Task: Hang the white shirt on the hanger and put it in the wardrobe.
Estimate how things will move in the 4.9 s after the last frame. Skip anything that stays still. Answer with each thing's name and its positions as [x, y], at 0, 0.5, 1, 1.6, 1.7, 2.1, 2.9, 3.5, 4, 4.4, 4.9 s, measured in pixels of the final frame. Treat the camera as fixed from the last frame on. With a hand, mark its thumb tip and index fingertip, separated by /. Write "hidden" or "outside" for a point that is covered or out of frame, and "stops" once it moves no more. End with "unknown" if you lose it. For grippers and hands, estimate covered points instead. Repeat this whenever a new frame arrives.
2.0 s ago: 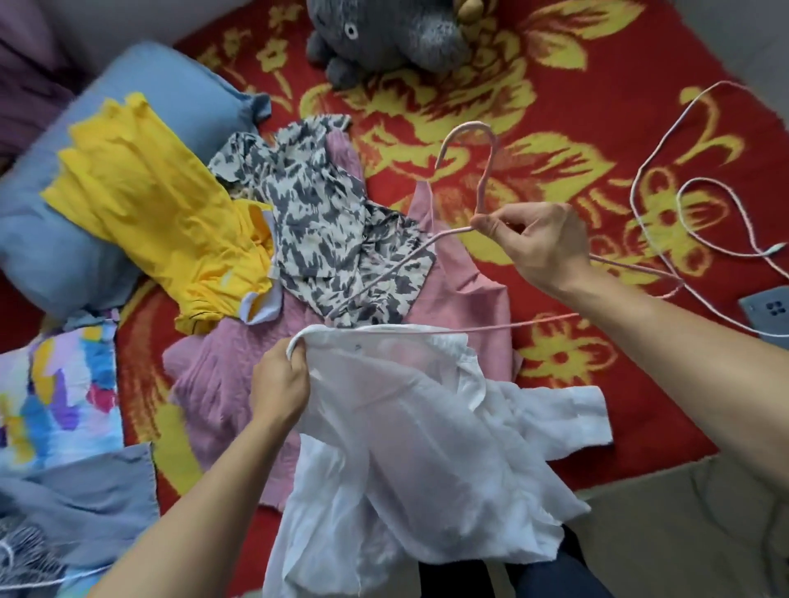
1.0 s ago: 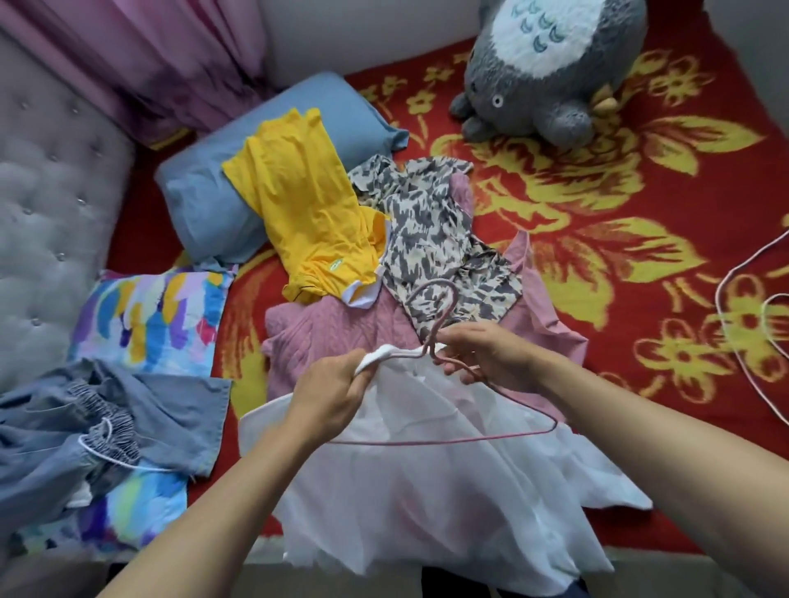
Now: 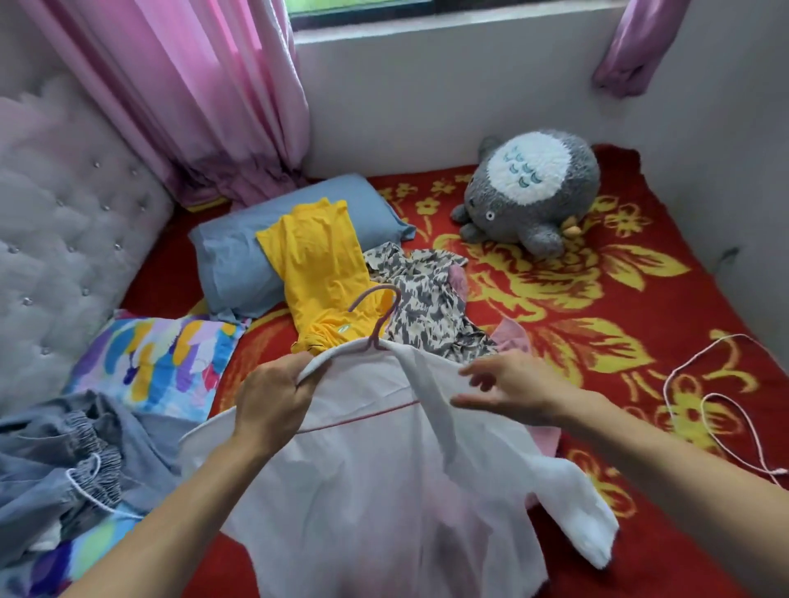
white shirt: [388, 481] [381, 424] [345, 354] [405, 296] [416, 301] [445, 334] [302, 363] outside hidden hidden hidden
pink wire hanger: [370, 385] [369, 335] [307, 210] [396, 116] [403, 146] [414, 224] [200, 255] hidden hidden hidden hidden
left hand: [325, 359]/[315, 379] [252, 288]/[239, 327] [148, 212]/[195, 224] [151, 197]/[129, 201] [157, 223]/[139, 230] [61, 115]/[114, 178] [45, 105]/[88, 131] unknown
right hand: [447, 399]/[461, 386] [386, 235]/[400, 255] [325, 61]/[347, 107] outside outside [375, 5]/[422, 32] [364, 155]/[372, 156] unknown

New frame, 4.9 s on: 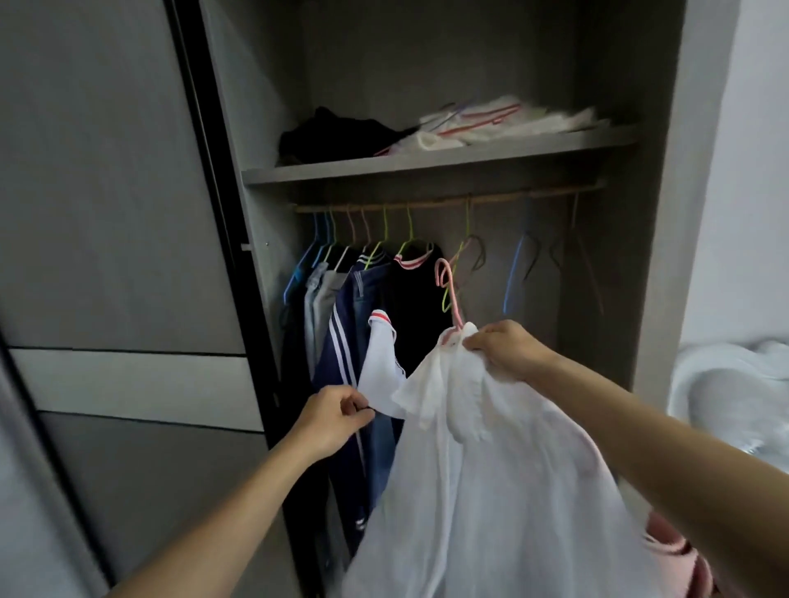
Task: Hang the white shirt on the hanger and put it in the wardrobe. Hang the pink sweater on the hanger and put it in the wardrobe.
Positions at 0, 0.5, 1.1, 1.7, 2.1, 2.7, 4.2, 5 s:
white shirt: [499, 487] [411, 339] [422, 322] [429, 319] [423, 313] [423, 313] hidden hidden
pink wire hanger: [454, 333] [416, 230] [420, 227] [407, 224] [407, 219] [407, 219] hidden hidden
green wire hanger: [461, 259] [461, 259] [461, 259] [461, 259] [461, 259] [459, 240] hidden hidden
left hand: [373, 412]/[367, 411] [358, 314]/[357, 311] [367, 261]/[369, 259] [388, 254]/[389, 251] [417, 248]/[421, 241] [412, 263]/[426, 262] outside unknown
right hand: [467, 342]/[469, 351] [420, 256]/[422, 255] [436, 235]/[447, 245] [426, 241]/[429, 250] [461, 240]/[475, 227] [468, 219]/[474, 224] unknown

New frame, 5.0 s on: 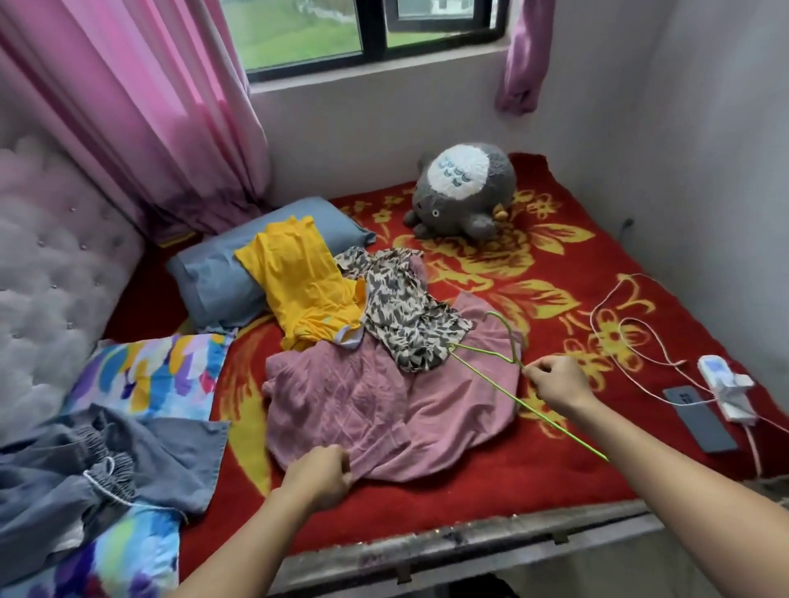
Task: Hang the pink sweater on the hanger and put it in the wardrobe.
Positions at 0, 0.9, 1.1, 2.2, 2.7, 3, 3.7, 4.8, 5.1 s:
pink knit sweater: [335, 401] [335, 401] [335, 401] [313, 331] [301, 345] [306, 403] [363, 461] [364, 450] [356, 442]
green wire hanger: [518, 382] [490, 390] [490, 390] [490, 390] [490, 390] [490, 390] [485, 396] [434, 377] [418, 367]
left hand: [352, 470]/[349, 472] [351, 487]/[341, 458] [336, 500]/[339, 474] [157, 290]/[156, 292] [42, 182]/[55, 197] [195, 318]/[192, 338] [315, 375]/[314, 388] [297, 360]/[294, 369] [302, 351]/[297, 364]
right hand: [526, 373]/[526, 386] [385, 431]/[385, 432] [373, 459]/[381, 440] [348, 234]/[324, 232] [304, 139]/[319, 161] [350, 306]/[349, 304] [437, 406]/[445, 413] [404, 309]/[419, 319] [375, 315]/[385, 322]

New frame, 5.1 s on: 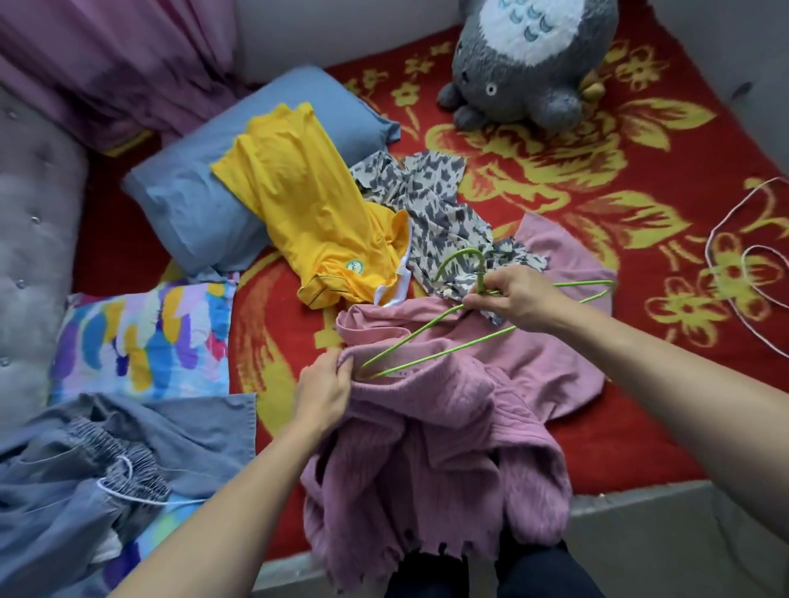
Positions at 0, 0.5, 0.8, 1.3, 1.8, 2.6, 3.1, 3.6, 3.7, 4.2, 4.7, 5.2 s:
pink knit sweater: [432, 456] [426, 467] [431, 468] [435, 473] [425, 457] [399, 448] [420, 436] [392, 418] [388, 426] outside hidden hidden
green wire hanger: [475, 318] [433, 361] [399, 368] [395, 391] [368, 375] [362, 329] [373, 289] [274, 295] [247, 346] outside hidden hidden
left hand: [350, 353]/[345, 373] [346, 362]/[346, 386] [366, 357]/[361, 376] [388, 387]/[379, 396] [344, 378]/[351, 379] [300, 353]/[314, 345] [295, 340]/[288, 342] [137, 373]/[160, 350] [122, 453]/[137, 416] outside unknown
right hand: [460, 301]/[474, 310] [459, 343]/[460, 347] [428, 362]/[437, 362] [433, 371]/[437, 347] [488, 344]/[484, 352] [397, 334]/[414, 328] [408, 306]/[428, 318] [272, 383]/[322, 384] [220, 467]/[275, 443] unknown

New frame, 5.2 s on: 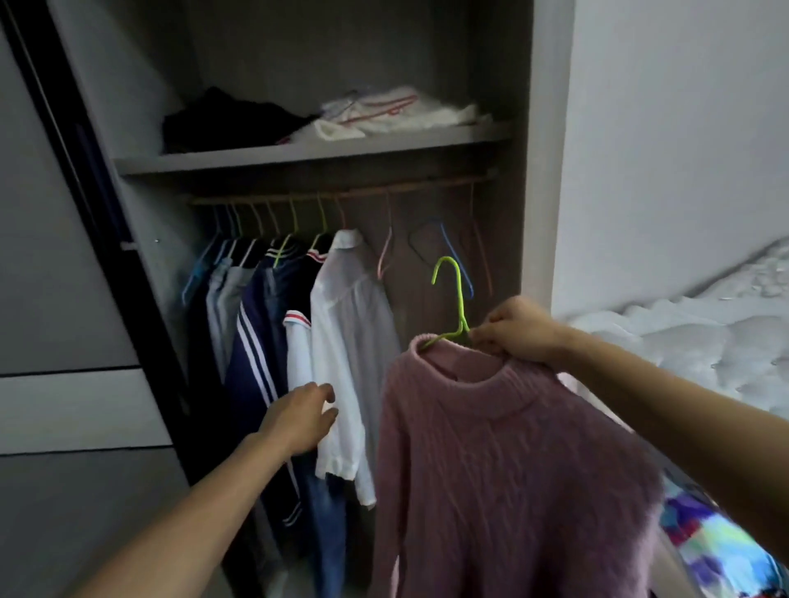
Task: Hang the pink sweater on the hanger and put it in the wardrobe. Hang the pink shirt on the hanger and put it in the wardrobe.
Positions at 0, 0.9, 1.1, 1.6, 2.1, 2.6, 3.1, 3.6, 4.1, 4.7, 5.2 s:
pink knit sweater: [512, 481] [368, 321] [361, 311] [375, 341] [375, 341] [375, 341] hidden hidden hidden hidden hidden
green wire hanger: [462, 330] [358, 191] [354, 191] [363, 226] [363, 226] [363, 226] hidden hidden hidden hidden hidden
pink wire hanger: [386, 247] [386, 247] [386, 247] [386, 247] [403, 240] [503, 316] outside hidden hidden hidden hidden
left hand: [337, 401]/[334, 390] [289, 274]/[285, 266] [288, 258]/[288, 251] [307, 256]/[305, 252] [327, 266]/[329, 264] [433, 372]/[434, 372] [690, 540]/[684, 536] outside outside outside outside
right hand: [469, 337]/[488, 353] [356, 206]/[354, 206] [351, 202]/[356, 208] [375, 223]/[389, 214] [391, 220]/[399, 220] [542, 307]/[547, 324] outside unknown

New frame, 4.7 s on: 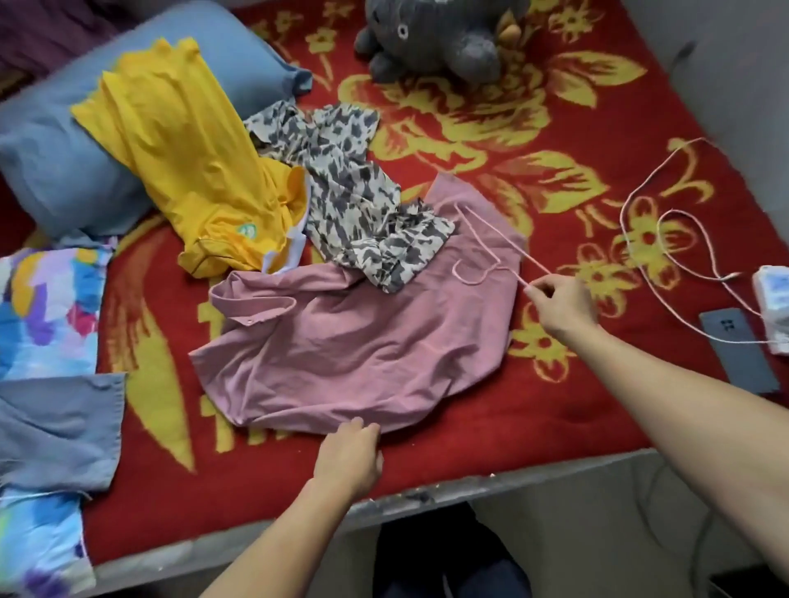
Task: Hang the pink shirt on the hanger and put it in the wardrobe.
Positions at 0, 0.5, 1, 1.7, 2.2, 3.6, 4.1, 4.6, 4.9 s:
pink shirt: [370, 339] [373, 335] [372, 357] [376, 348] [394, 348] [367, 375] [373, 354] [405, 366] [408, 480]
pink wire hanger: [505, 253] [490, 307] stops
left hand: [379, 446]/[373, 436] [347, 412]/[345, 415] [310, 384]/[304, 392] [280, 419]/[278, 422] [278, 410]/[268, 388] [220, 442]/[231, 414] [226, 362]/[209, 374] [149, 288]/[85, 295] unknown
right hand: [527, 289]/[527, 295] [428, 425]/[420, 391] [416, 363]/[421, 375] [368, 398]/[376, 407] [450, 322]/[453, 313] [307, 466]/[314, 452] [352, 381]/[342, 389] [481, 407]/[484, 292] unknown

